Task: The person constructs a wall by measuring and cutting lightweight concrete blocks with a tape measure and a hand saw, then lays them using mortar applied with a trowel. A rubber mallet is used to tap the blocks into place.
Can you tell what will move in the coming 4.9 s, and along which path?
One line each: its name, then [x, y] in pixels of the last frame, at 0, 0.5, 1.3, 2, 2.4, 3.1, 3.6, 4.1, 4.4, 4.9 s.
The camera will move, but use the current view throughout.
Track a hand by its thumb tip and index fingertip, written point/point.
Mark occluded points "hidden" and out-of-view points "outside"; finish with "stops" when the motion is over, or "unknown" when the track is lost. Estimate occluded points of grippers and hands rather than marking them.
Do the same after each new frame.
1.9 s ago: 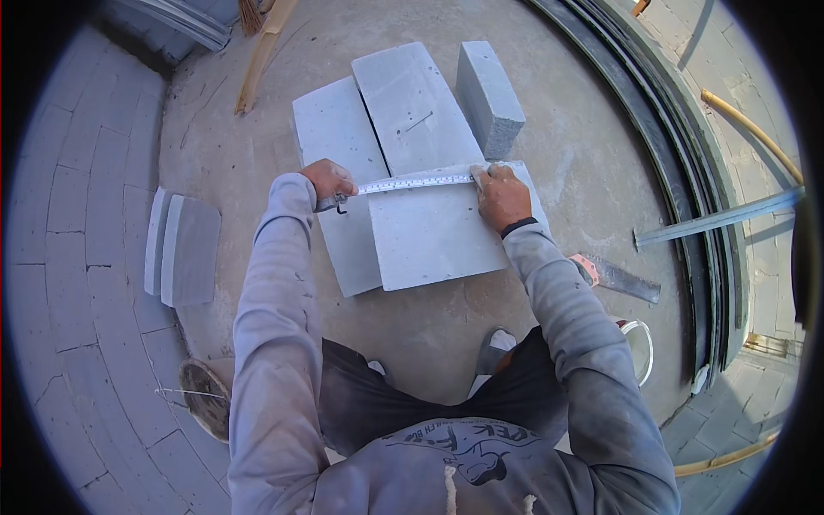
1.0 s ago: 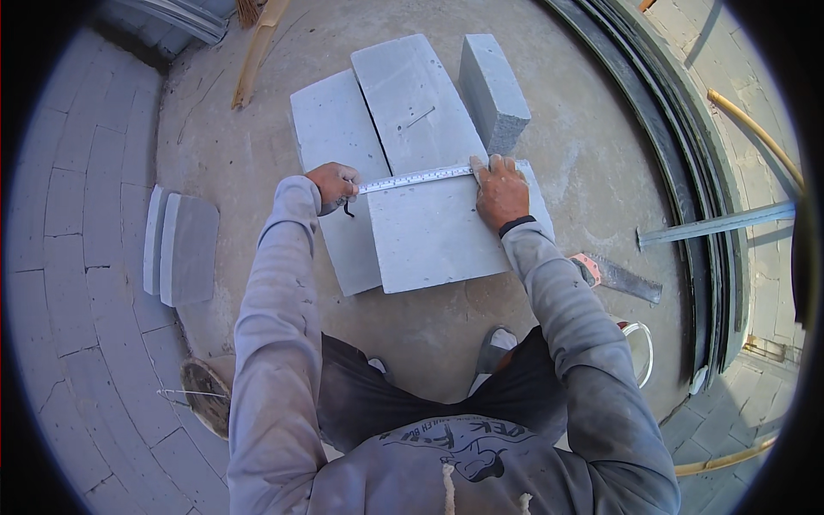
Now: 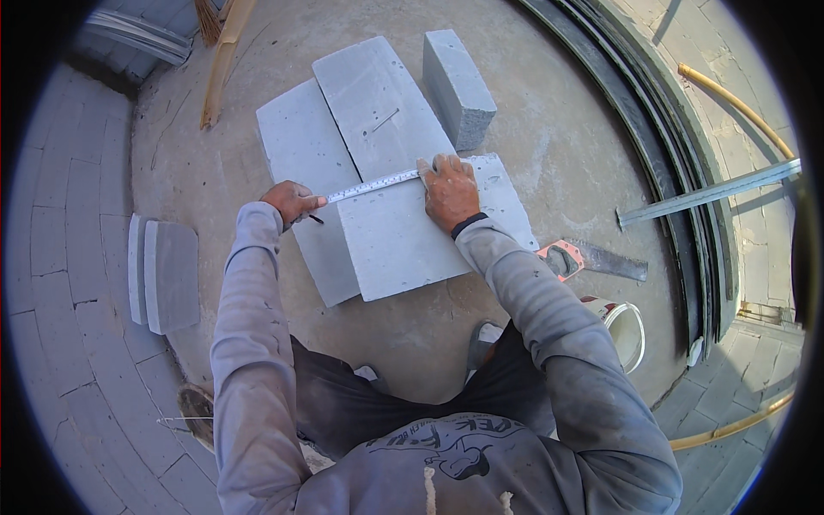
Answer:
silver tape measure: [309, 207] [303, 222] [315, 269] [311, 286] [308, 271] [320, 213] [321, 201] stops
left hand: [324, 202]/[308, 216] [332, 201]/[319, 214] [335, 243]/[334, 252] [326, 281]/[324, 277] [317, 268]/[319, 259] [328, 216]/[324, 214] [328, 200]/[325, 201] stops
right hand: [433, 184]/[424, 165] [436, 184]/[428, 163] [433, 190]/[420, 174] [428, 182]/[418, 172] [432, 188]/[422, 174] [417, 187]/[407, 173] [422, 182]/[413, 169] [431, 179]/[427, 170] [432, 179]/[424, 169] [430, 182]/[420, 170]

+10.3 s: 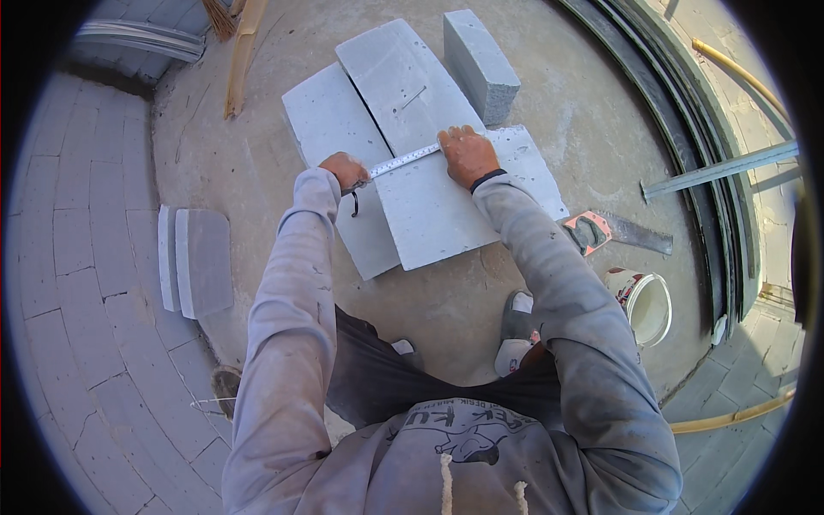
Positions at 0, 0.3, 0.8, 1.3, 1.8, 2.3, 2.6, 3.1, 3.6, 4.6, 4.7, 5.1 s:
silver tape measure: [357, 179] [359, 183] [371, 213] [402, 284] [337, 270] [337, 192] [350, 196] [342, 197] stops
hand saw with orange handle: [618, 230] [618, 230] [618, 230] [618, 230] [618, 230] [618, 230] [618, 230] [618, 230] [619, 234] [564, 180] [540, 180] [505, 212]
left hand: [366, 177]/[363, 177] [368, 181]/[364, 181] [378, 214]/[373, 213] [411, 285]/[406, 284] [348, 256]/[345, 248] [350, 180]/[322, 172] [351, 164]/[337, 167] [378, 209]/[388, 209] [375, 203]/[383, 206] [398, 185]/[388, 194] stops
right hand: [451, 149]/[448, 144] [454, 153]/[451, 148] [468, 186]/[463, 179] [500, 278]/[496, 267] [509, 243]/[518, 226] [609, 417]/[614, 419] [579, 408]/[579, 411] [579, 235]/[587, 250] [583, 247]/[583, 249] [566, 282]/[574, 266] [552, 280]/[559, 266] [503, 280]/[513, 277]

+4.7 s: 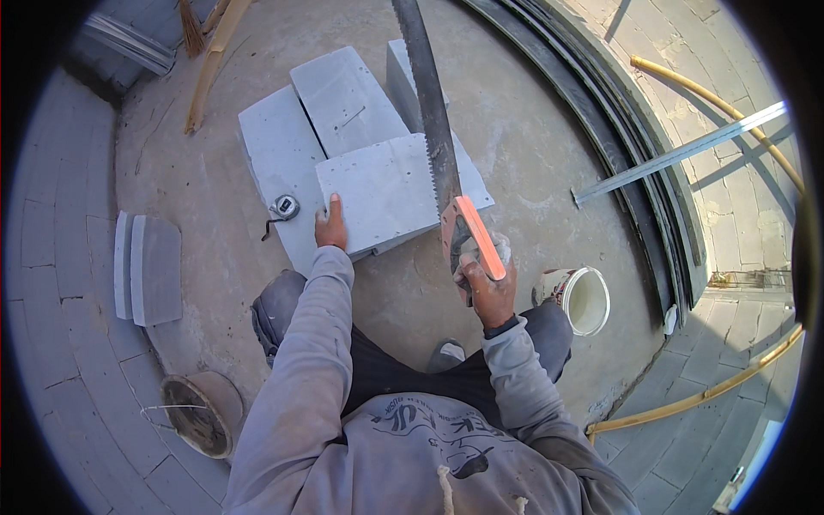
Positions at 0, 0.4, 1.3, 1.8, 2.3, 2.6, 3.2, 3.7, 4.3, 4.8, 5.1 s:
large pitted lightweight concrete block: [400, 191] [403, 191] [405, 189] [401, 191] [400, 190] [400, 188] [400, 182] [405, 179] [404, 176] [400, 179] [411, 175]
hand saw with orange handle: [442, 154] [420, 188] [417, 212] [412, 213] [419, 222] [411, 183] [426, 210] [426, 172] [423, 144] [418, 148] [429, 137]
right hand: [474, 261]/[480, 249] [430, 270]/[440, 267] [435, 310]/[447, 306] [430, 304]/[441, 302] [438, 323]/[447, 320] [429, 289]/[438, 287] [449, 314]/[455, 310] [445, 276]/[451, 271] [426, 240]/[433, 236] [428, 256]/[435, 253] [433, 242]/[440, 242]

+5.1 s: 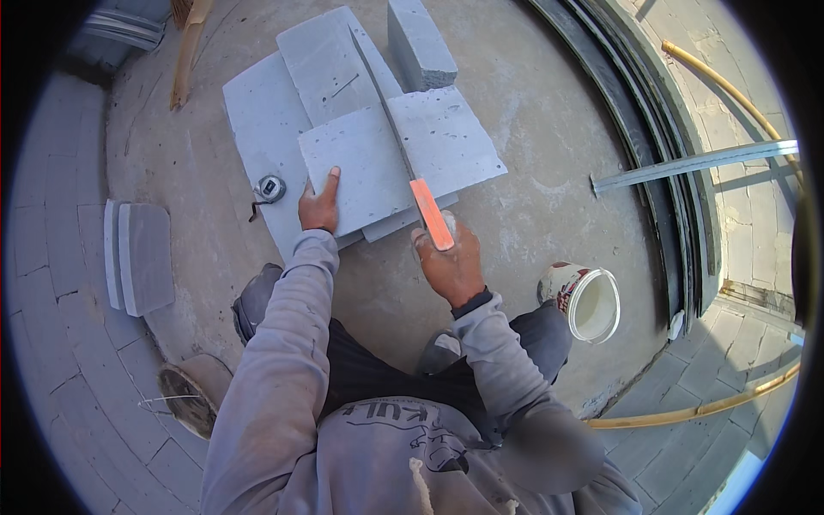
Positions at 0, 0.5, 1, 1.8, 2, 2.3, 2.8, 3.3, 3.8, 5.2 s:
large pitted lightweight concrete block: [400, 157] [401, 159] [395, 151] [401, 161] [400, 158] [404, 161] [405, 160] [407, 159] [411, 154] [356, 113]
hand saw with orange handle: [398, 142] [390, 122] [393, 136] [419, 209] [393, 122] [423, 218] [425, 222] [428, 231] [426, 223] [333, 92]
left hand: [331, 168]/[322, 171] [332, 170]/[320, 173] [331, 167]/[320, 171] [334, 167]/[322, 169] [331, 165]/[323, 168] [333, 166]/[320, 169] [333, 168]/[322, 169] [334, 162]/[321, 165] [337, 159]/[323, 163] [268, 112]/[252, 118]
right hand: [422, 242]/[431, 241] [410, 217]/[419, 217] [419, 233]/[428, 231] [434, 307]/[441, 303] [398, 196]/[410, 197] [435, 315]/[441, 309] [436, 322]/[440, 309] [437, 334]/[443, 327] [428, 325]/[435, 320] [394, 206]/[409, 214]

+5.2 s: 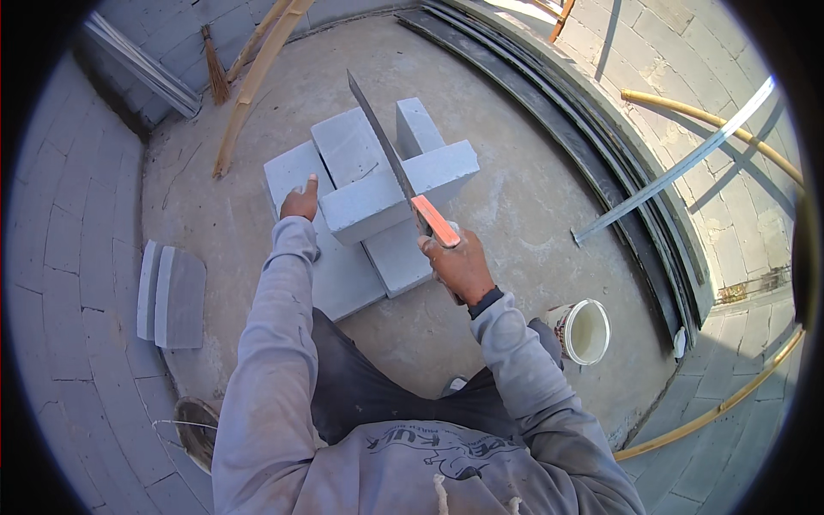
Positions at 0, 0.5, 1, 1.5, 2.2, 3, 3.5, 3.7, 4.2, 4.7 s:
large pitted lightweight concrete block: [398, 193] [409, 186] [409, 185] [411, 185] [411, 183] [413, 185] [413, 187] [437, 216] [432, 246] [432, 252]
hand saw with orange handle: [398, 167] [409, 162] [438, 224] [448, 233] [414, 173] [441, 237] [497, 206] [538, 218] [525, 248] [519, 263]
left hand: [335, 183]/[317, 188] [402, 207]/[376, 169] [397, 205]/[375, 171] [398, 205]/[376, 173] [399, 205]/[379, 174] [399, 203]/[380, 173] [400, 210]/[381, 180] [420, 247]/[408, 211] [441, 294]/[418, 262] [372, 239]/[374, 247]
right hand: [432, 241]/[441, 249] [426, 201]/[441, 210] [473, 309]/[475, 294] [478, 327]/[485, 317] [441, 248]/[450, 250] [465, 325]/[470, 318] [498, 302]/[506, 300] [515, 259]/[520, 264] [511, 247]/[511, 250] [507, 261]/[509, 260]

